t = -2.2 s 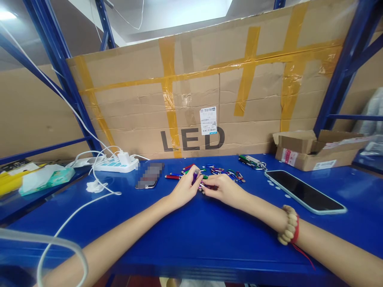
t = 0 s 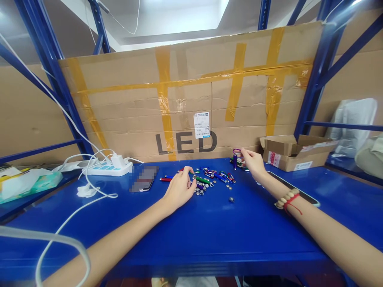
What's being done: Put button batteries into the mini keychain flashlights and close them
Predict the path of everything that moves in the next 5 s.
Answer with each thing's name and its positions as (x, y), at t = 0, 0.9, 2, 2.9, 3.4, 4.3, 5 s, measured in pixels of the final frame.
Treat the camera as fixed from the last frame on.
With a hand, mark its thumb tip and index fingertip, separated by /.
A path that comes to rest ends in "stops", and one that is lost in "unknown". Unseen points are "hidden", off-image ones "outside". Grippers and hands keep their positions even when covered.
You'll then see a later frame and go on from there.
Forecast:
blue mini keychain flashlight: (219, 175) (219, 175) (223, 168) (224, 176) hidden hidden hidden
left hand: (194, 180)/(194, 175) (193, 180)/(194, 175) (193, 181)/(194, 174) (193, 182)/(194, 179) (195, 184)/(195, 184) (196, 183)/(197, 183) (197, 185)/(199, 185)
right hand: (240, 147)/(234, 151) (236, 167)/(237, 168) (234, 169)/(230, 168) (225, 165)/(224, 166) (217, 177)/(219, 176) (218, 169)/(220, 170) (218, 173)/(219, 173)

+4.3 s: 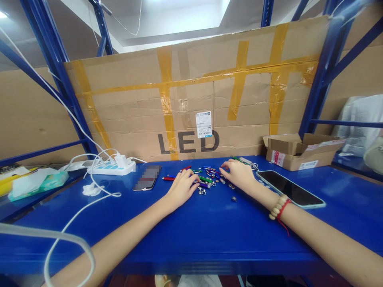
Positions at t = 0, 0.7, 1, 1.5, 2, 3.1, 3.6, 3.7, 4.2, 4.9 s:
left hand: (199, 182)/(199, 183) (199, 184)/(201, 184) (199, 184)/(200, 183) (206, 191)/(207, 186) (205, 190)/(208, 189) (206, 191)/(212, 187) (206, 190)/(210, 186) (206, 190)/(210, 186) (207, 190)/(206, 190) (209, 195)/(213, 194)
right hand: (220, 169)/(223, 169) (221, 173)/(222, 172) (218, 169)/(218, 172) (218, 169)/(218, 172) (218, 169)/(218, 172) (214, 171)/(224, 180) (215, 189)/(220, 195) (217, 189)/(222, 195) (221, 194)/(220, 197) (214, 179)/(214, 181)

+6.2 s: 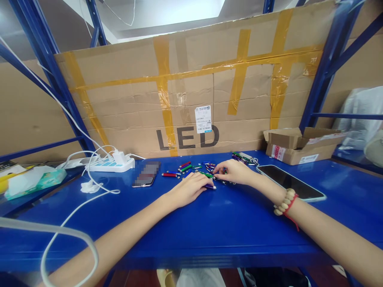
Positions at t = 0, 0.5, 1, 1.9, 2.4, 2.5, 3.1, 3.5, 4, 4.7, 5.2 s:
purple mini keychain flashlight: (209, 187) (208, 181) (203, 176) (195, 168) (195, 168) (196, 168) (186, 165) (186, 166) hidden hidden (194, 171)
left hand: (207, 188)/(213, 188) (199, 181)/(214, 178) (189, 170)/(199, 158) (193, 169)/(198, 161) (195, 170)/(199, 163) (195, 170)/(199, 164) (188, 165)/(189, 162) (189, 165)/(190, 164) (190, 166)/(191, 168) (194, 168)/(196, 175) (199, 170)/(199, 172)
right hand: (216, 175)/(214, 175) (215, 177)/(213, 177) (204, 184)/(199, 179) (203, 189)/(196, 184) (202, 189)/(195, 187) (202, 188)/(197, 187) (200, 191)/(192, 188) (202, 187)/(198, 187) (202, 186)/(199, 184) (202, 186)/(201, 186) (205, 183)/(205, 182)

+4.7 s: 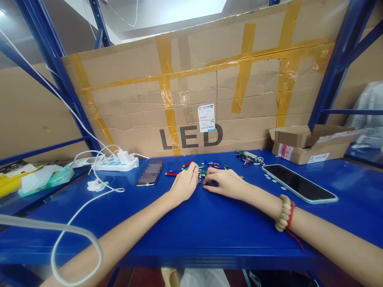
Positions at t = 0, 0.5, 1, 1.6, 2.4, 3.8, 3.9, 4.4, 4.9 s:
left hand: (198, 168)/(199, 174) (202, 169)/(202, 171) (204, 172)/(203, 171) (203, 172)/(205, 172) (205, 173)/(206, 170) (201, 171)/(204, 168) (200, 171)/(204, 169) (200, 172)/(205, 171) (200, 173)/(206, 172)
right hand: (206, 186)/(205, 186) (209, 183)/(208, 182) (209, 181)/(209, 181) (208, 169)/(201, 168) (209, 166)/(205, 165) (208, 168)/(205, 168) (208, 168)/(205, 167) (208, 169)/(203, 168) (206, 172)/(204, 172)

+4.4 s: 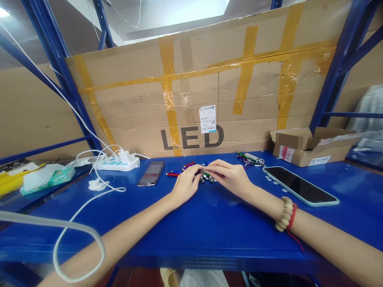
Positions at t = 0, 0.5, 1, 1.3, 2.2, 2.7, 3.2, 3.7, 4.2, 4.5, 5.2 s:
purple mini keychain flashlight: (199, 171) (200, 173) (190, 166) (191, 170) (195, 173) (196, 174) (195, 173) (193, 173) (195, 172) (195, 175) (198, 180)
left hand: (201, 173)/(206, 172) (201, 174)/(207, 173) (192, 167)/(194, 168) (192, 172)/(193, 171) (199, 181)/(197, 176) (203, 183)/(199, 176) (204, 183)/(197, 176) (206, 181)/(194, 175) (203, 171)/(197, 176) (205, 174)/(199, 180) (205, 182)/(205, 184)
right hand: (209, 170)/(204, 169) (207, 173)/(205, 173) (207, 177)/(201, 169) (204, 186)/(198, 181) (207, 181)/(202, 179) (208, 183)/(203, 181) (208, 183)/(205, 181) (208, 183)/(205, 181) (207, 170)/(208, 170) (208, 170)/(207, 170) (204, 177)/(203, 178)

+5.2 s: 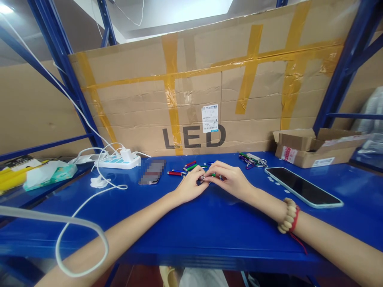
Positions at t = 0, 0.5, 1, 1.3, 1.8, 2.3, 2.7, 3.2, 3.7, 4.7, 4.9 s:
purple mini keychain flashlight: (200, 179) (200, 179) (199, 179) (200, 179) (200, 179) (193, 171) (196, 173) (196, 173) (197, 173) (185, 167) (185, 167)
left hand: (207, 181)/(207, 184) (207, 179)/(204, 182) (206, 179)/(202, 181) (206, 179)/(202, 182) (206, 180)/(205, 182) (198, 176)/(194, 171) (199, 179)/(198, 173) (196, 178)/(197, 172) (205, 181)/(199, 172) (189, 166)/(186, 166) (189, 166)/(187, 166)
right hand: (207, 177)/(205, 177) (207, 179)/(204, 178) (207, 177)/(203, 175) (208, 176)/(205, 175) (208, 177)/(204, 176) (209, 178)/(206, 175) (210, 181)/(208, 180) (212, 180)/(208, 180) (213, 180)/(208, 179) (208, 184)/(206, 184) (208, 184)/(207, 185)

